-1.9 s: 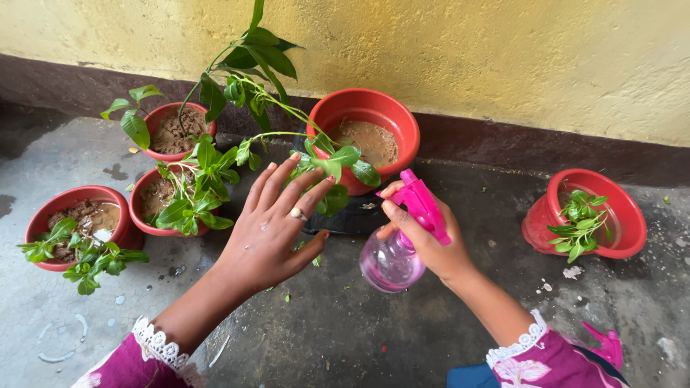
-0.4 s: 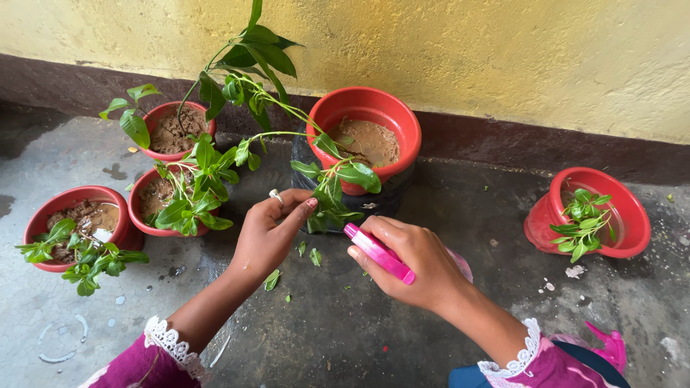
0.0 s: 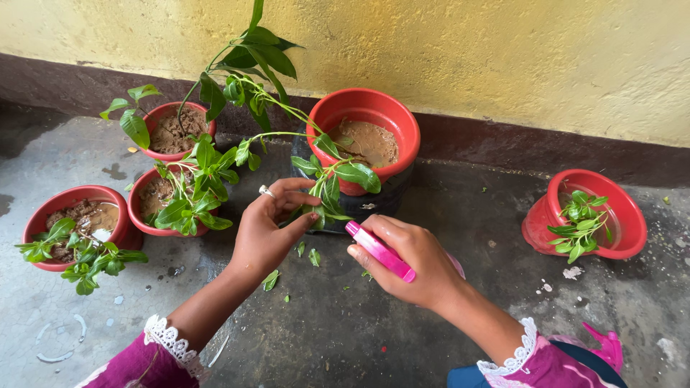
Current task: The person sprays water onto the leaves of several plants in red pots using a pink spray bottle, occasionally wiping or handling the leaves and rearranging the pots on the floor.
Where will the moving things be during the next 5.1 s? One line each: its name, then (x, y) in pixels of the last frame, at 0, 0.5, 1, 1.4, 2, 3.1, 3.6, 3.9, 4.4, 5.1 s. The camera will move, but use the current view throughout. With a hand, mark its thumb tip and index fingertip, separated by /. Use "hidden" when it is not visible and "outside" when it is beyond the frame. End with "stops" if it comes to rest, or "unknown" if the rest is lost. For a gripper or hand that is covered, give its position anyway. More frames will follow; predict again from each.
pink spray bottle: (401, 264) (402, 267) (413, 251) (414, 254) (415, 253) (410, 263) (418, 252) (418, 253) (409, 264) (407, 264)
left hand: (314, 218)/(311, 188) (317, 232)/(317, 192) (300, 232)/(325, 171) (335, 233)/(337, 208) (332, 238)/(338, 221) (309, 206)/(311, 193) (331, 230)/(333, 198) (313, 215)/(307, 173) (335, 229)/(330, 193) (317, 220)/(331, 204)
right hand: (353, 251)/(360, 237) (352, 257)/(365, 250) (371, 228)/(380, 224) (373, 232)/(381, 230) (376, 230)/(383, 229) (364, 251)/(372, 246) (378, 232)/(386, 226) (377, 232)/(385, 227) (362, 250)/(372, 245) (358, 254)/(363, 241)

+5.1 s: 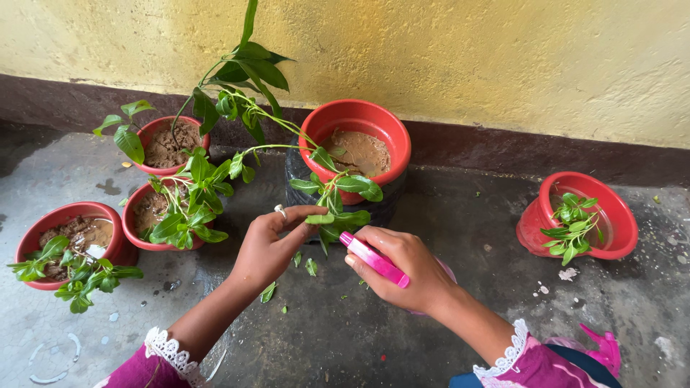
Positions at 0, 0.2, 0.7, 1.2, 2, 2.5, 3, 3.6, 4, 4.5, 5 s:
left hand: (309, 228)/(323, 212) (309, 224)/(323, 210) (321, 237)/(319, 194) (311, 240)/(314, 193) (317, 236)/(303, 201) (305, 219)/(286, 173) (313, 224)/(317, 211) (314, 225)/(321, 200) (316, 227)/(318, 197) stops

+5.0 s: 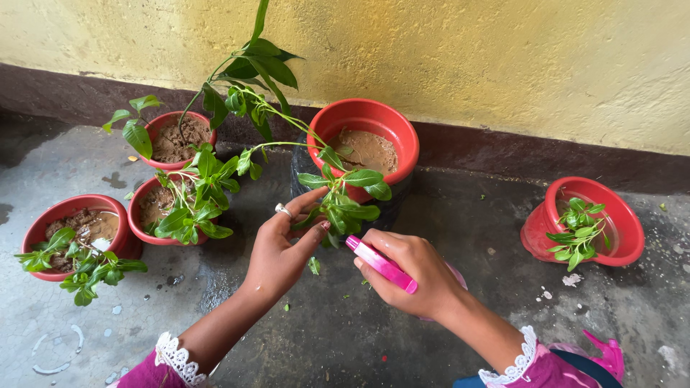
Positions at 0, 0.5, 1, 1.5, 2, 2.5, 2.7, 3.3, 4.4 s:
left hand: (325, 228)/(325, 190) (329, 226)/(322, 193) (332, 229)/(326, 196) (329, 228)/(301, 181) (319, 214)/(324, 198) (317, 214)/(294, 183) (296, 202)/(292, 173) (308, 205)/(327, 202) (306, 206)/(326, 194)
right hand: (358, 264)/(369, 259) (359, 265)/(369, 259) (360, 262)/(375, 259) (362, 258)/(373, 252) (357, 261)/(374, 262) (366, 250)/(376, 247) (365, 254)/(373, 249) (360, 257)/(371, 256) (366, 250)/(373, 246)

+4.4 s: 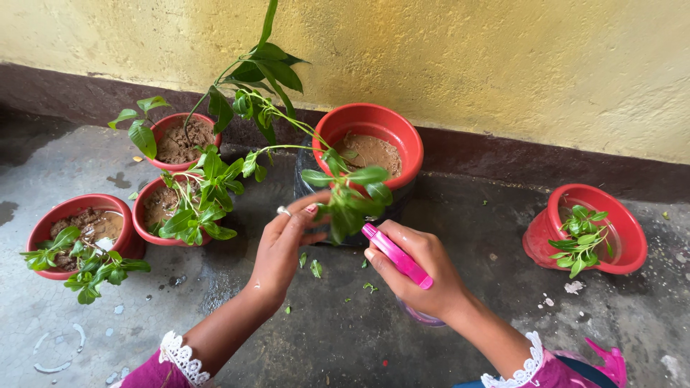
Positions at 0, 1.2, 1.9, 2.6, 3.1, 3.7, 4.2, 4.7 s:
pink spray bottle: (412, 274) (430, 251) (419, 258) (413, 265) (410, 269) (407, 273) (407, 272) (407, 268)
left hand: (310, 209)/(329, 197) (350, 266)/(349, 215) (346, 250)/(332, 210) (334, 232)/(311, 214) (339, 232)/(339, 203) (328, 218)/(331, 209) (323, 211)/(329, 218) (325, 213)/(329, 218)
right hand: (368, 253)/(376, 250) (393, 220)/(400, 220) (380, 242)/(390, 235) (371, 251)/(384, 249) (366, 257)/(375, 249) (364, 262)/(371, 252) (365, 260)/(371, 252) (364, 255)/(373, 248)

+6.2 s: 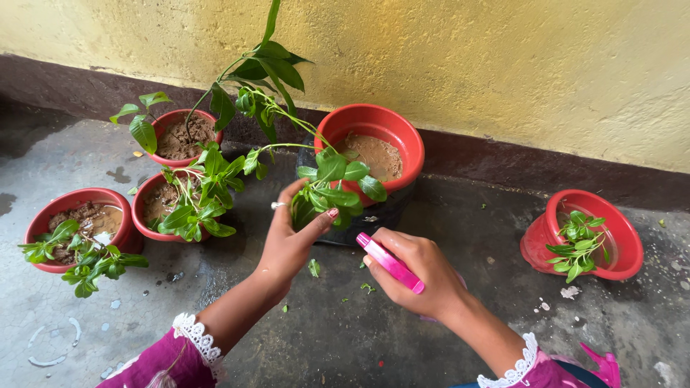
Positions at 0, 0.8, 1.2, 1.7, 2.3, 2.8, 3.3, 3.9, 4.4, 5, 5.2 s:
pink spray bottle: (408, 273) (408, 273) (412, 268) (434, 255) (413, 233) (419, 245) (418, 239) (424, 263) (414, 269) stops
left hand: (330, 216)/(311, 183) (335, 223)/(303, 178) (331, 220)/(306, 176) (281, 190)/(291, 181) (339, 206)/(347, 185) (358, 238)/(366, 206) (355, 251)/(367, 226) (342, 218)/(340, 183) (332, 210)/(323, 175) (338, 221)/(331, 183) (332, 215)/(332, 184)
right hand: (367, 261)/(380, 256) (366, 259)/(377, 251) (371, 245)/(385, 244) (397, 222)/(409, 223) (374, 206)/(379, 196) (374, 224)/(379, 212) (378, 211)/(381, 202) (380, 245)/(395, 243) (370, 258)/(381, 251) (365, 261)/(377, 254) (365, 259)/(372, 247)

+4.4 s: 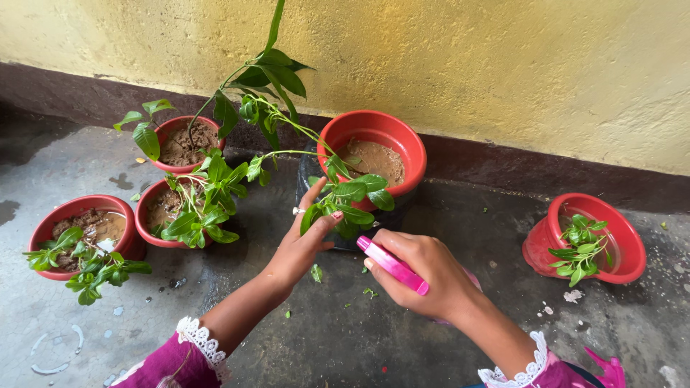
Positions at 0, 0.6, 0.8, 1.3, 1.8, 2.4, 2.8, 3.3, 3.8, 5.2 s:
pink spray bottle: (413, 276) (409, 277) (407, 276) (411, 275) (405, 296) (384, 305) (380, 303) (369, 299) (313, 320) (269, 309)
left hand: (331, 217)/(322, 181) (336, 227)/(329, 189) (331, 221)/(331, 190) (317, 217)/(322, 189) (290, 217)/(307, 207) (275, 242)/(319, 230) (281, 242)/(324, 232) (259, 254)/(294, 242) (230, 312)/(246, 306) (228, 311)/(239, 306)
right hand: (368, 265)/(379, 258) (364, 268)/(376, 260) (363, 265)/(371, 254) (368, 259)/(381, 252) (370, 277)/(374, 263) (357, 283)/(361, 278) (354, 286)/(356, 278) (353, 277)/(358, 253) (296, 305)/(320, 280) (306, 315)/(316, 286)

